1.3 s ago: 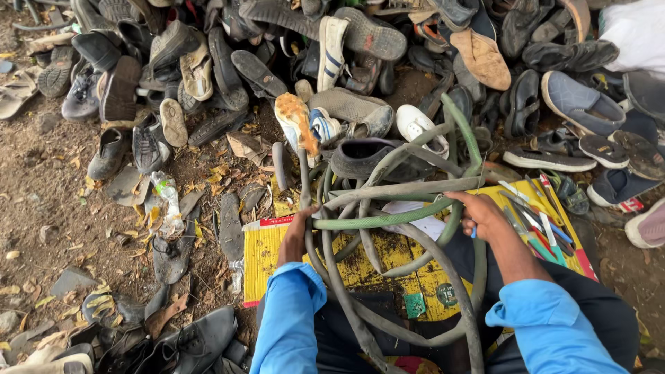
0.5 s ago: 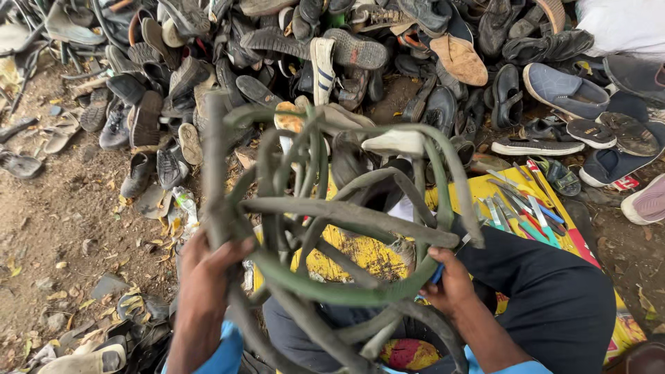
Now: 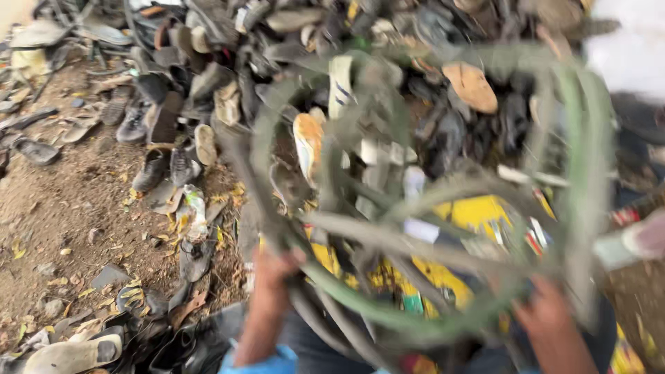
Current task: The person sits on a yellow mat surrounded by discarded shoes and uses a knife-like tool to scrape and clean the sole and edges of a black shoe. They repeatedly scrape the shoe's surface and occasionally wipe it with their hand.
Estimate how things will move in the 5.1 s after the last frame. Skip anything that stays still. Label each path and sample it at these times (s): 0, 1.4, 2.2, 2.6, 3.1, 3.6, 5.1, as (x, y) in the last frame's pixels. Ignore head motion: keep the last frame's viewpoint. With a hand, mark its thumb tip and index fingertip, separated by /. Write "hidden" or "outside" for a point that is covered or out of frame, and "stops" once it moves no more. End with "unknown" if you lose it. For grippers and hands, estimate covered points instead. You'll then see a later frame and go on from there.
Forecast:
blue-handled knife: hidden (419, 328) (426, 295) (447, 296) (466, 297) (448, 311) (437, 305)
black lace-up shoe with stitched sole: (381, 179) (381, 179) (347, 250) (373, 266) (391, 278) (401, 274) (401, 274)
grey ribbed sole piece: hidden hidden (395, 191) (395, 191) (395, 191) hidden (283, 227)
left hand: (295, 260)/(290, 231) (341, 248)/(332, 243) (320, 264)/(318, 264) (336, 267)/(337, 261) (372, 259)/(374, 251) (418, 198)/(415, 200) (252, 243)/(240, 249)
right hand: (498, 237)/(482, 231) (401, 327)/(405, 324) (414, 303)/(415, 296) (433, 294)/(434, 285) (452, 296)/(451, 285) (439, 308)/(436, 301) (426, 305)/(422, 298)

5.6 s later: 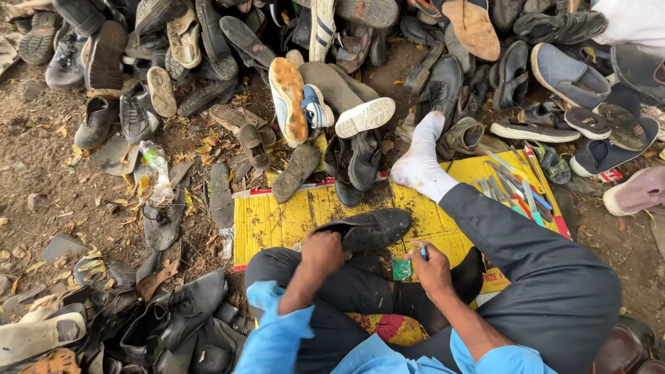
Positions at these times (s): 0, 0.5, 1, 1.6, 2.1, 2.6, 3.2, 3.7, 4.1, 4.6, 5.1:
blue-handled knife: (423, 251) (430, 256) (424, 238) (401, 237) (401, 240) (399, 237) (392, 227) (354, 213) (375, 230) (369, 230) (367, 231)
black lace-up shoe with stitched sole: (364, 231) (358, 193) (353, 186) (364, 186) (367, 193) (365, 194) (360, 190) stops
rolled black sock: hidden hidden hidden hidden hidden (289, 182) hidden hidden hidden (104, 228) (104, 228)
left hand: (346, 249)/(336, 243) (350, 214)/(342, 210) (337, 209)/(334, 204) (363, 218)/(362, 214) (350, 209)/(356, 201) (293, 191)/(288, 190) (352, 222)/(350, 220) (355, 226)/(353, 223) (352, 222)/(350, 223) (355, 221)/(353, 219) (357, 219)/(352, 215)
right hand: (412, 252)/(409, 244) (418, 256)/(417, 246) (417, 258)/(417, 248) (405, 259)/(407, 240) (403, 258)/(404, 252) (401, 255)/(401, 246) (404, 244)/(404, 234) (367, 218)/(368, 218) (385, 242)/(387, 234) (379, 242)/(381, 240) (373, 242)/(378, 248)

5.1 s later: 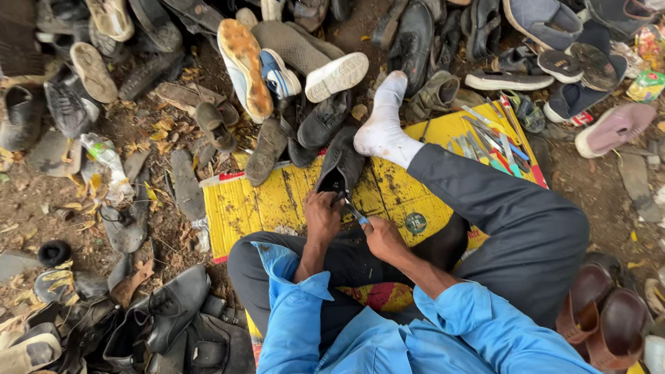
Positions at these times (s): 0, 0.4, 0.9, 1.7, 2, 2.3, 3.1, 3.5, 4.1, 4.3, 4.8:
blue-handled knife: (355, 212) (363, 234) (367, 244) (372, 249) (372, 231) (376, 239) (380, 173) (382, 197) (362, 197) (359, 211) (369, 205)
black lace-up shoe with stitched sole: (340, 168) (347, 172) (355, 176) (369, 181) (374, 181) (373, 188) (330, 183) (327, 181) (325, 182) (322, 184) (334, 181)
left hand: (343, 202)/(338, 199) (352, 204)/(347, 201) (364, 206)/(364, 206) (378, 207)/(383, 205) (387, 209)/(390, 207) (366, 221)/(374, 209) (378, 179)/(374, 174) (373, 174)/(369, 170) (359, 166)/(357, 163) (348, 162)/(349, 158) (356, 191)/(358, 187)
right hand: (363, 223)/(369, 228) (364, 239)/(365, 239) (368, 258)/(369, 253) (368, 263)/(372, 256) (367, 240)/(367, 244) (373, 245)/(370, 249) (387, 189)/(387, 188) (383, 206)/(386, 208) (364, 209)/(363, 204) (363, 223)/(363, 220) (372, 214)/(374, 214)

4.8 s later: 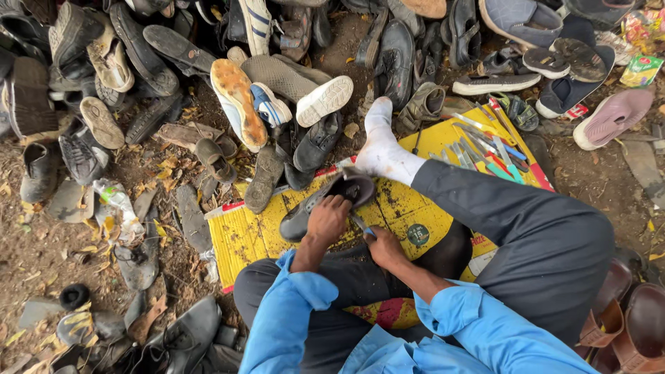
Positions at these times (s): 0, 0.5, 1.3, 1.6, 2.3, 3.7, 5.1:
blue-handled knife: (363, 225) (372, 214) (358, 239) (358, 256) hidden (373, 252) (402, 196)
black lace-up shoe with stitched sole: (324, 206) (354, 198) (345, 198) (351, 202) (355, 186) (368, 209) (373, 194)
left hand: (346, 213)/(349, 209) (357, 212)/(348, 203) (345, 207)/(340, 202) (352, 220)/(335, 200) (367, 205)/(336, 195) (350, 201)/(363, 212) (375, 196)/(357, 194)
right hand: (367, 234)/(369, 233) (376, 220)/(377, 221) (362, 247)/(365, 245) (362, 266)/(363, 269) (376, 236)/(374, 232) (365, 263)/(371, 259) (399, 213)/(405, 204)

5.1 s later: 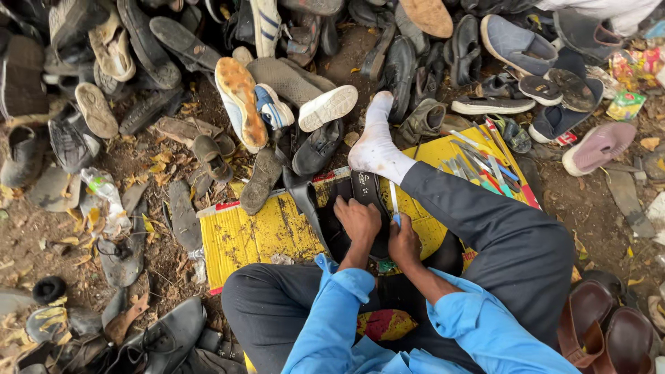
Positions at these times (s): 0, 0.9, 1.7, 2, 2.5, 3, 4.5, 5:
blue-handled knife: (395, 206) (381, 206) (345, 177) (346, 175) (351, 191) hidden (347, 229) (367, 254)
black lace-up shoe with stitched sole: (367, 203) (371, 215) (372, 224) (372, 224) (374, 227) (368, 222) (366, 214) (366, 214)
black leather shoe upper: (317, 213) (320, 210) (315, 217) (315, 218) (317, 218) (315, 221) (307, 235) (305, 255)
left hand: (368, 205)/(350, 201) (333, 208)/(321, 195) (338, 187)/(331, 195) (337, 188)/(331, 195) (336, 189)/(331, 197) (336, 192)/(330, 200) (315, 230)/(310, 235) (274, 257)/(274, 259)
right hand: (391, 223)/(398, 214) (383, 224)/(388, 213) (354, 184)/(351, 180) (357, 188)/(353, 181) (359, 200)/(357, 191) (359, 213)/(354, 200) (362, 243)/(354, 231) (384, 270)/(376, 256)

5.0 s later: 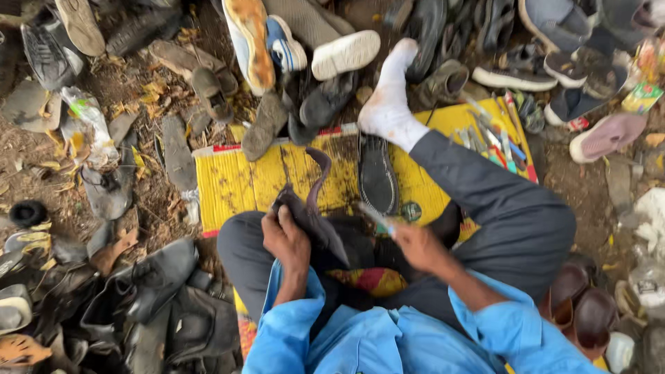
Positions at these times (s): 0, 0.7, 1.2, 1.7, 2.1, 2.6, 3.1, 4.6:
blue-handled knife: (376, 218) (403, 183) (401, 185) (423, 174) (390, 183) (381, 188) (378, 185) (385, 188)
black lace-up shoe with stitched sole: (377, 175) (377, 175) (377, 178) (288, 216) hidden hidden hidden hidden
black leather shoe upper: (312, 213) outside outside outside outside outside outside hidden
small dusty black shoe: (297, 116) (297, 116) (297, 116) (297, 116) (297, 116) (297, 105) (316, 126) (340, 162)
left hand: (284, 211)/(282, 213) (190, 281)/(187, 286) (375, 194)/(364, 203) (239, 238)/(261, 211) (276, 137)/(254, 116) (326, 134)/(291, 121) (341, 158)/(337, 155) (345, 188)/(346, 176)
right hand: (392, 236)/(385, 222) (403, 202)/(407, 189) (402, 205)/(403, 195) (421, 201)/(420, 188) (396, 205)/(395, 193) (386, 206)/(386, 193) (383, 203)/(383, 191) (392, 216)/(391, 200)

